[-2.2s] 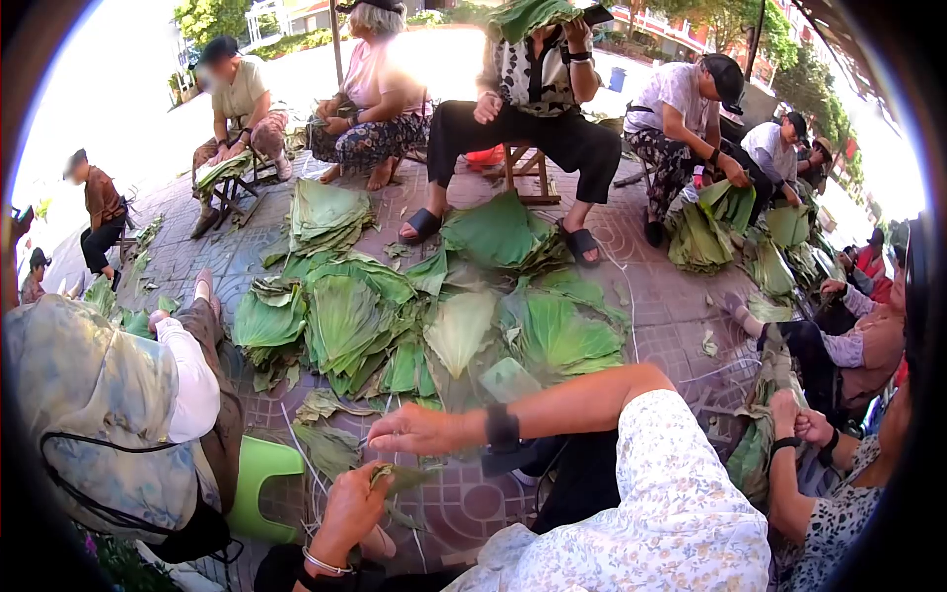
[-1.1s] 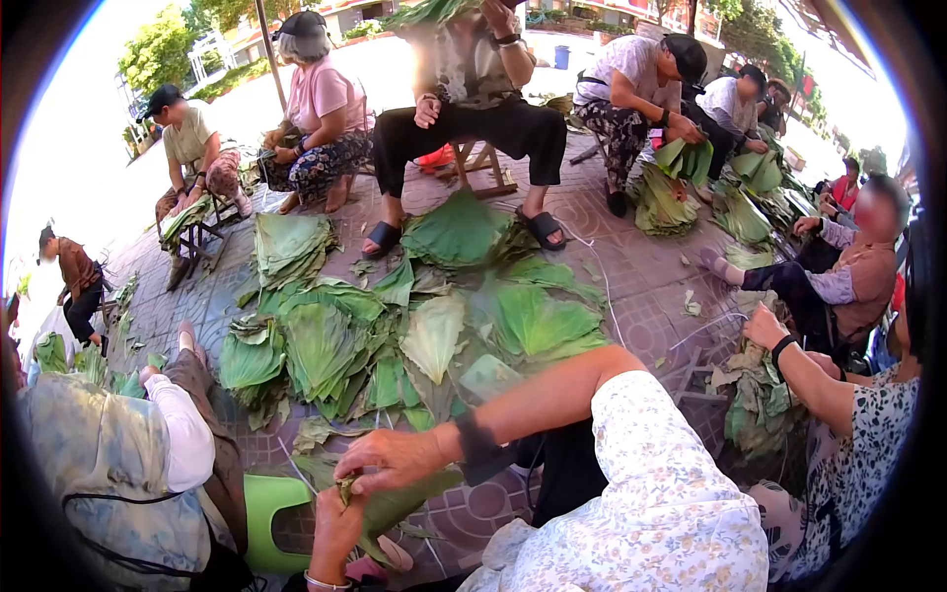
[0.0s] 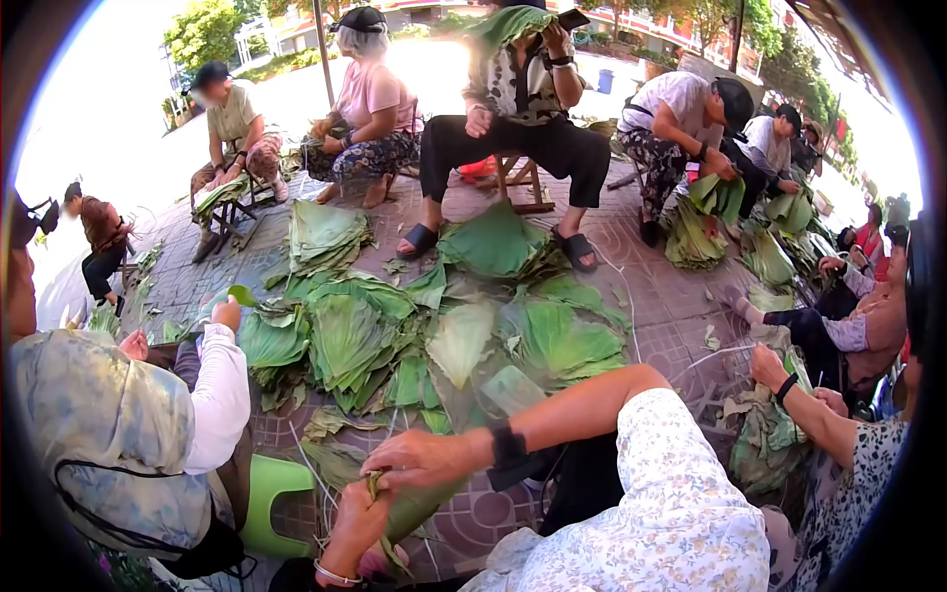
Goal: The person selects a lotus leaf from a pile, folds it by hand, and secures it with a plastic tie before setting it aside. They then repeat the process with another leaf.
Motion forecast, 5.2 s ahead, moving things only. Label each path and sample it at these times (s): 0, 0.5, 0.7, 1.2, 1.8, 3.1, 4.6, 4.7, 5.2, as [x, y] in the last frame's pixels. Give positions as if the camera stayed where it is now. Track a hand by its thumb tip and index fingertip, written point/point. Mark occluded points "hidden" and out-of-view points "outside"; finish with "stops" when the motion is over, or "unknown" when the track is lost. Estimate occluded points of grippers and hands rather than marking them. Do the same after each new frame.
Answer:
bunch of folded lotus leaves: [407, 500] [412, 502] [402, 509] [407, 485] [428, 497] [425, 489] [360, 480] [360, 482] [372, 492]
green lotus leaf with pale underside: hidden [334, 324] [334, 324] [334, 324] [334, 324] [334, 324] [334, 324] [326, 323] [315, 355]
thin white plastic tie: hidden hidden hidden hidden [366, 460] [373, 449] [383, 429] [378, 429] hidden
left hand: [393, 486]/[384, 489] [393, 487]/[386, 492] [393, 489]/[387, 493] [402, 491]/[400, 488] [415, 501]/[414, 492] [412, 505]/[414, 488] [379, 511]/[380, 484] [378, 510]/[379, 484] [383, 499]/[379, 483]
right hand: [385, 487]/[367, 469] [386, 487]/[370, 470] [386, 487]/[369, 472] [379, 458]/[374, 462] [381, 466]/[381, 464] [389, 453]/[385, 442] [355, 387]/[347, 377] [347, 374]/[342, 364] [356, 359]/[350, 344]

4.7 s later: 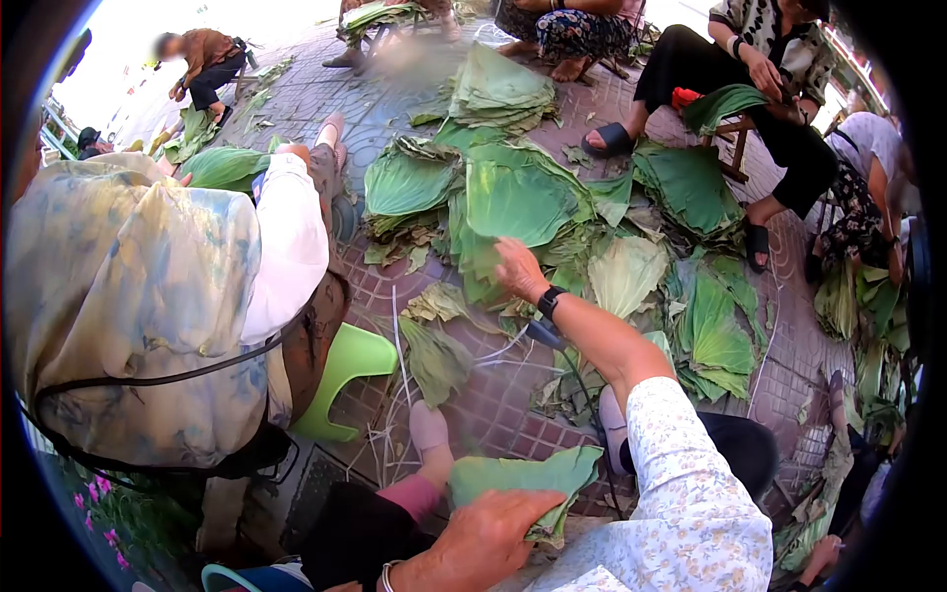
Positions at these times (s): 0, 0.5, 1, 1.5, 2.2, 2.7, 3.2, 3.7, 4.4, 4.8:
bunch of folded lotus leaves: [527, 482] [539, 503] [557, 512] [558, 507] [557, 515] [537, 496] [548, 532] [574, 490] [567, 467] [556, 436]
green lotus leaf with pale underside: [516, 200] [516, 255] outside outside outside outside outside outside [738, 572] [722, 523]
left hand: [538, 530]/[559, 500] [550, 517]/[557, 494] [549, 491]/[544, 467] [546, 495]/[545, 472] [559, 490]/[545, 471] [544, 509]/[511, 452] [549, 497]/[531, 486] [550, 507]/[546, 485] [530, 497]/[588, 462] [528, 501]/[501, 441]
right hand: [500, 265]/[498, 251] [545, 268]/[542, 243] [563, 441]/[547, 422] [571, 493]/[551, 469] [559, 495]/[554, 471] [580, 484]/[576, 462] [573, 477]/[575, 458] [555, 533]/[555, 468] [557, 496]/[562, 476] [529, 516]/[525, 499]

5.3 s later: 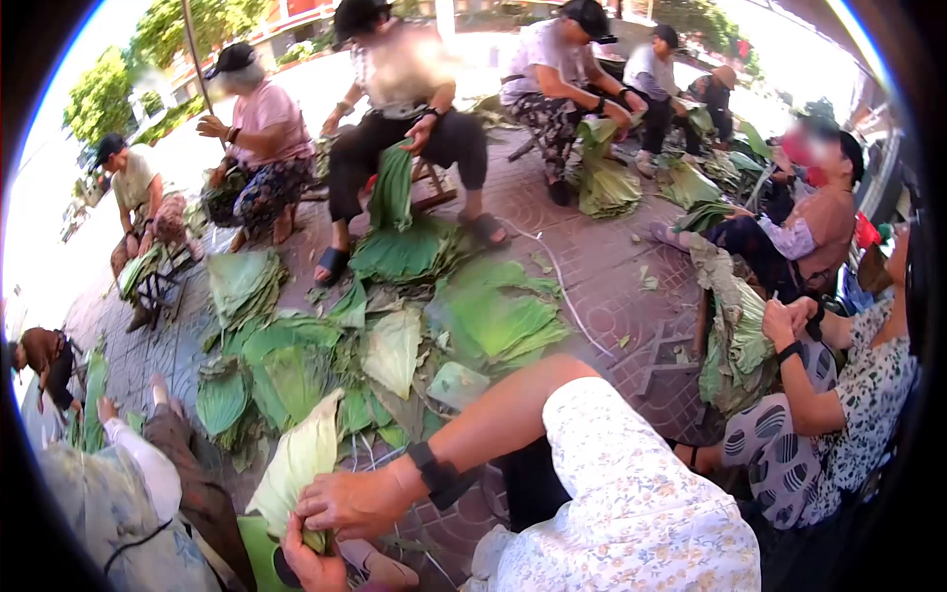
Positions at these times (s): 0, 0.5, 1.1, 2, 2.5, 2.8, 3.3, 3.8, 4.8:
bunch of folded lotus leaves: [296, 485] [302, 510] [326, 517] [289, 501] [294, 500] [298, 499] [304, 500] [289, 526] [281, 523]
green lotus leaf with pale underside: [300, 462] [304, 491] [330, 505] [286, 492] [292, 490] [296, 488] [307, 489] hidden hidden
yellowish-green lotus leaf: [293, 382] [293, 382] [293, 382] [293, 382] [286, 360] [297, 387] [262, 468] [291, 487] [299, 476]
thin white plastic tie: hidden hidden [340, 453] [349, 442] [274, 448] hidden hidden hidden hidden
left hand: [301, 515]/[300, 496] [319, 518]/[320, 506] [344, 524]/[344, 506] [305, 521]/[321, 512] [310, 519]/[312, 503] [324, 518]/[322, 501] [317, 503]/[322, 492] [288, 511]/[314, 507] [311, 512]/[321, 511]
right hand: [349, 536]/[319, 524] [345, 521]/[322, 513] [352, 448]/[342, 446] [318, 435]/[312, 436] [299, 397]/[298, 396] [293, 365]/[294, 361] [291, 457]/[283, 449] [318, 532]/[302, 522] [329, 537]/[311, 539]

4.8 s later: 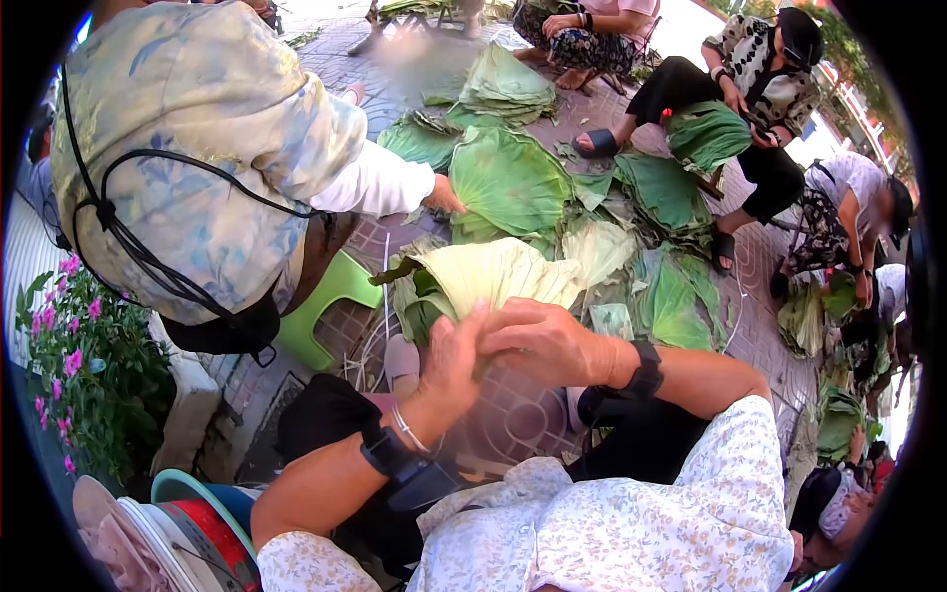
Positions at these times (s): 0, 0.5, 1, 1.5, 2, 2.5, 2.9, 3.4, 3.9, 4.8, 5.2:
bunch of folded lotus leaves: [451, 303] [450, 302] [442, 318] [463, 317] [461, 303] [441, 276] [426, 275] [433, 281] [451, 282] [505, 308] [493, 319]
yellowish-green lotus leaf: [496, 277] [473, 280] [463, 301] [480, 313] [473, 304] [447, 280] [433, 279] [442, 284] [456, 289] [512, 299] [511, 305]
broad bright green lotus leaf: [507, 181] [507, 181] [507, 181] [507, 181] [507, 181] [507, 181] [504, 179] [515, 169] [499, 169] [547, 219] [567, 252]
left hand: [486, 319]/[489, 325] [471, 317]/[482, 315] [473, 352]/[478, 339] [485, 346]/[491, 326] [482, 333]/[487, 313] [451, 309]/[460, 300] [432, 307]/[444, 297] [445, 330]/[456, 314] [459, 314]/[462, 298] [510, 332]/[512, 317] [508, 340]/[509, 328]
right hand: [505, 363]/[494, 352] [504, 359]/[486, 331] [501, 361]/[489, 344] [506, 279]/[500, 275] [498, 248]/[491, 238] [469, 230]/[459, 212] [471, 220]/[459, 207] [498, 196]/[497, 190] [512, 195]/[507, 187] [593, 188]/[592, 187] [597, 203]/[593, 201]

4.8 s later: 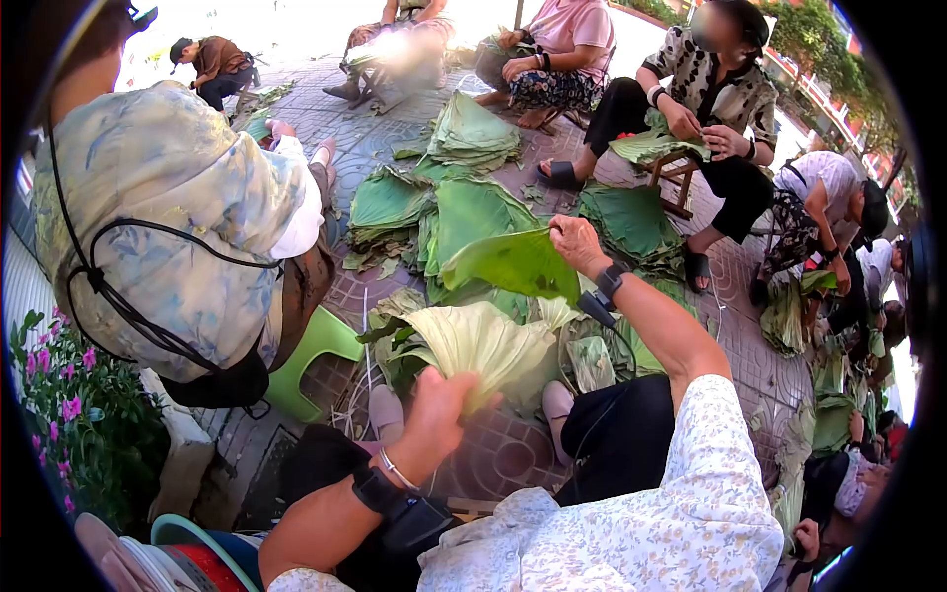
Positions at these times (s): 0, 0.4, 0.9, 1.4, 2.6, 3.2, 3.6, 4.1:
bunch of folded lotus leaves: [471, 352] [460, 364] [463, 380] [446, 366] [408, 362] [406, 367] [402, 380] [399, 381]
yellowish-green lotus leaf: [481, 343] [478, 356] [476, 375] [460, 361] hidden hidden hidden hidden
broad bright green lotus leaf: [513, 263] [533, 293] [514, 311] [466, 333] [428, 334] [419, 339] [420, 355] [414, 354]
left hand: [476, 374]/[478, 361] [475, 382]/[477, 371] [473, 396]/[480, 382] [473, 387]/[478, 377] [437, 365]/[451, 356] [418, 348]/[454, 337] stops
right hand: [553, 229]/[552, 229] [553, 244]/[551, 243] [512, 278]/[519, 273] [472, 327]/[474, 316] [469, 388]/[456, 371] [469, 392]/[453, 372] [471, 403]/[453, 375] [469, 404]/[452, 375]

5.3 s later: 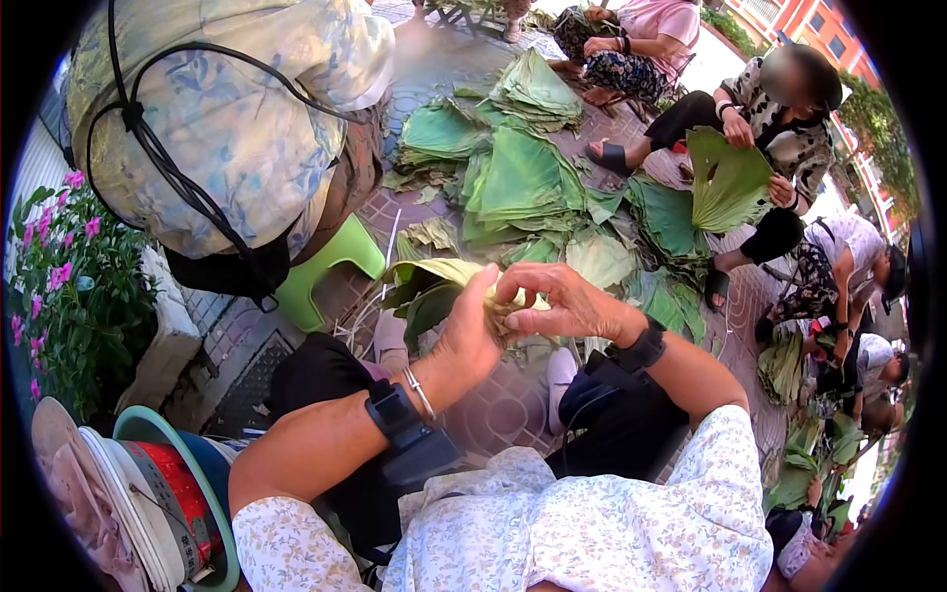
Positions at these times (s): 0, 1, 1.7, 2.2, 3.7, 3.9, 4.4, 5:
bunch of folded lotus leaves: [447, 293] [445, 290] [451, 287] [473, 272] [476, 267] [473, 257] [482, 296] [487, 289]
broad bright green lotus leaf: [451, 274] [452, 272] [456, 267] [483, 254] [484, 252] [482, 243] [493, 289] [497, 282]
left hand: [492, 268]/[518, 273] [488, 266]/[517, 271] [485, 268]/[509, 269] [491, 265]/[504, 264] [504, 306]/[508, 301] [508, 293]/[510, 287] [495, 309]/[493, 292] [497, 311]/[496, 291]
right hand: [518, 325]/[508, 302] [516, 334]/[504, 303] [516, 332]/[498, 299] [520, 317]/[504, 293] [526, 306]/[519, 283] [520, 300]/[514, 278] [518, 268]/[513, 260] [523, 251]/[525, 244]

